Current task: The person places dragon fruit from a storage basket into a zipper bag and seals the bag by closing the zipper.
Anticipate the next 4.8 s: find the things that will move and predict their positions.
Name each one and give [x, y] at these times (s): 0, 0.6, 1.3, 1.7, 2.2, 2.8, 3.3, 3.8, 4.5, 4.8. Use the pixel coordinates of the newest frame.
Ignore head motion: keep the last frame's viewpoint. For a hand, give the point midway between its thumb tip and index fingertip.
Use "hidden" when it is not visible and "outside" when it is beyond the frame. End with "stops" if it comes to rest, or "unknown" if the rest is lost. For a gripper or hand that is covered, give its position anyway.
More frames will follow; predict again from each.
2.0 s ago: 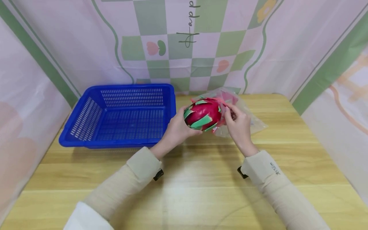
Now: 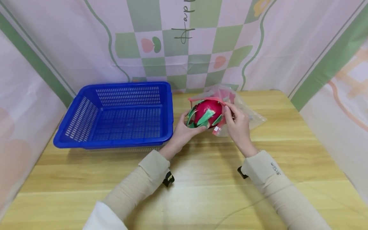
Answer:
red dragon fruit with green leaves: [207, 113] [207, 111] [212, 112] [212, 112] [214, 114] [215, 115] [217, 114] [218, 115] stops
left hand: [206, 118] [203, 116] [210, 113] [210, 112] [211, 114] [213, 114] [212, 115] [212, 118] [214, 116] [217, 114]
right hand: [232, 106] [233, 104] [238, 105] [236, 105] [236, 108] [236, 109] [237, 109] [237, 111] [230, 114] [228, 114]

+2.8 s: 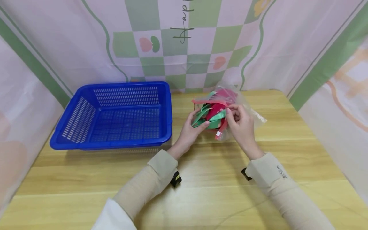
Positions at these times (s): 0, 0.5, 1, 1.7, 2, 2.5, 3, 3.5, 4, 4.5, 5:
left hand: [212, 114] [211, 116] [211, 118] [213, 116] [216, 115] [210, 118] [214, 122] [215, 122] [218, 121] [217, 117] [218, 115]
right hand: [236, 109] [237, 110] [236, 111] [229, 114] [227, 114] [229, 112] stops

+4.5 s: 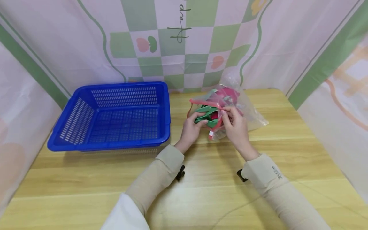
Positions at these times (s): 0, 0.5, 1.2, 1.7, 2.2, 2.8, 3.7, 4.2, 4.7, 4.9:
red dragon fruit with green leaves: [215, 116] [215, 116] [216, 116] [217, 116] [226, 112] [228, 113] [231, 113] [232, 114] stops
left hand: [215, 117] [216, 115] [210, 113] [210, 115] [214, 113] [215, 113] [223, 115] [218, 115] stops
right hand: [229, 111] [228, 111] [227, 111] [228, 112] [226, 111] [228, 111] [227, 111] [222, 115] [222, 131] [222, 131]

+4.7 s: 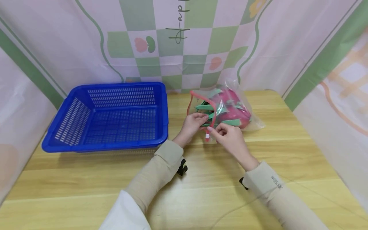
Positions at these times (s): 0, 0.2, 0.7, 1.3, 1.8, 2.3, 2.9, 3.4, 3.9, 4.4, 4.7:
left hand: [215, 116] [214, 115] [218, 117] [216, 118] [211, 119] [198, 131] [208, 142] [213, 135] [213, 134] [210, 131] [211, 134]
right hand: [220, 132] [220, 132] [224, 123] [221, 124] [211, 126] [213, 130] [215, 141] [213, 142] [214, 137] [211, 135] [211, 137]

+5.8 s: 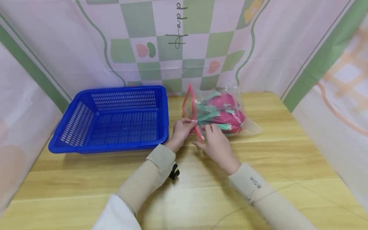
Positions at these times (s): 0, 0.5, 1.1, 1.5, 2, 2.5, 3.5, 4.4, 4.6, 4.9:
left hand: [204, 122] [203, 119] [202, 117] [203, 116] [201, 116] [200, 113] [201, 112] [197, 104] stops
right hand: [207, 136] [208, 135] [213, 143] [210, 141] [210, 144] [209, 146] [208, 135] [207, 138] stops

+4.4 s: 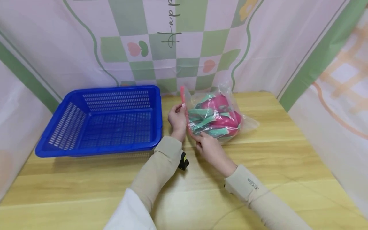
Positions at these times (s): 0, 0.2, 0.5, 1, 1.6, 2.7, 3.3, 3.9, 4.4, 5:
left hand: [192, 104] [192, 104] [191, 106] [191, 108] [193, 104] [193, 101] [190, 98] [188, 94] stops

